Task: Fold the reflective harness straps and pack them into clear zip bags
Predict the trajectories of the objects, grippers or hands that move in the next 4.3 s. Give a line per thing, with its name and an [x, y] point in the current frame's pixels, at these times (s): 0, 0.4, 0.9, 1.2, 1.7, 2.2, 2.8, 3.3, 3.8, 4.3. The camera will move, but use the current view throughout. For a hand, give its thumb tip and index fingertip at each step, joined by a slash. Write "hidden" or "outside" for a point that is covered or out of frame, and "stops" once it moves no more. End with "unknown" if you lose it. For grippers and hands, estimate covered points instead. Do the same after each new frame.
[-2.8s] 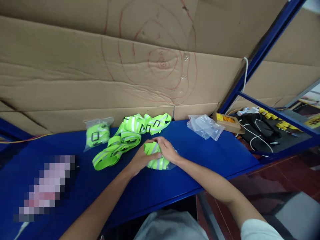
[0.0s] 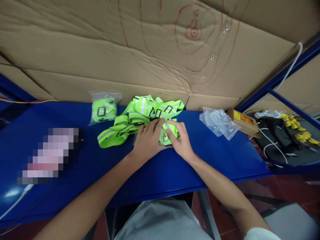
folded neon reflective harness: [167, 133] [163, 140] [165, 139] [165, 139] [144, 143] [147, 152] [148, 161] [148, 158] [157, 155] [161, 152]
clear zip bag: [142, 139] [139, 139] [137, 143] [137, 141] [144, 143] [149, 149] [147, 160] [148, 157] [156, 153] [160, 150]
left hand: [172, 141]/[165, 119] [167, 153]/[165, 130] [170, 144]/[165, 126] [169, 145]/[166, 124] [173, 141]/[181, 124] [167, 148]/[167, 119] [159, 133]/[162, 137] [158, 128]/[160, 133] [155, 128]/[162, 130] [155, 126]/[162, 127]
right hand: [168, 130]/[168, 121] [164, 139]/[160, 137] [164, 141]/[158, 135] [165, 138]/[159, 130] [166, 142]/[169, 144] [166, 144]/[161, 145] [167, 155]/[167, 156] [171, 154]/[167, 151] [176, 136]/[174, 132] [177, 131]/[175, 134]

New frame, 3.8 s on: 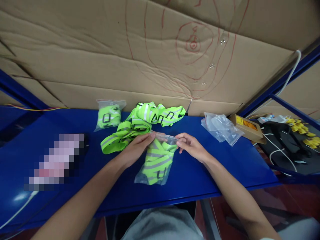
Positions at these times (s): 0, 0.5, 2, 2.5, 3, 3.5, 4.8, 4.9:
folded neon reflective harness: [158, 162] [162, 158] [167, 165] [168, 167] [167, 172] [169, 176] [193, 131] [192, 130]
clear zip bag: [157, 160] [162, 156] [166, 163] [167, 166] [166, 170] [167, 175] [193, 129] [192, 129]
left hand: [156, 134]/[163, 136] [157, 132]/[163, 134] [164, 139]/[166, 139] [166, 142]/[168, 141] [168, 147]/[168, 147] [169, 148]/[169, 151] [189, 130]/[182, 125] [191, 141]/[184, 127]
right hand: [177, 142]/[175, 138] [178, 137]/[176, 140] [178, 142]/[180, 144] [177, 146]/[177, 146] [175, 149]/[173, 148] [171, 151]/[171, 150] [243, 125]/[239, 125] [245, 121]/[240, 122]

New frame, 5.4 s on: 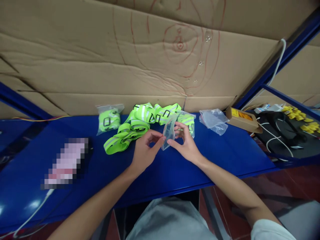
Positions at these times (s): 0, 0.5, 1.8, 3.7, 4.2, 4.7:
clear zip bag: [171, 129] [161, 158] [170, 141] stops
loose neon reflective harness: [125, 137] [125, 137] [125, 149] [101, 142] [166, 170] [173, 165]
left hand: [165, 139]/[162, 139] [163, 179]/[170, 154] [122, 154]/[119, 141] [13, 106]/[27, 109] [121, 169]/[118, 160] [147, 163]/[146, 149]
right hand: [169, 139]/[176, 124] [174, 147]/[170, 145] [128, 147]/[129, 133] [169, 177]/[163, 166] [200, 148]/[191, 155] [205, 153]/[203, 153]

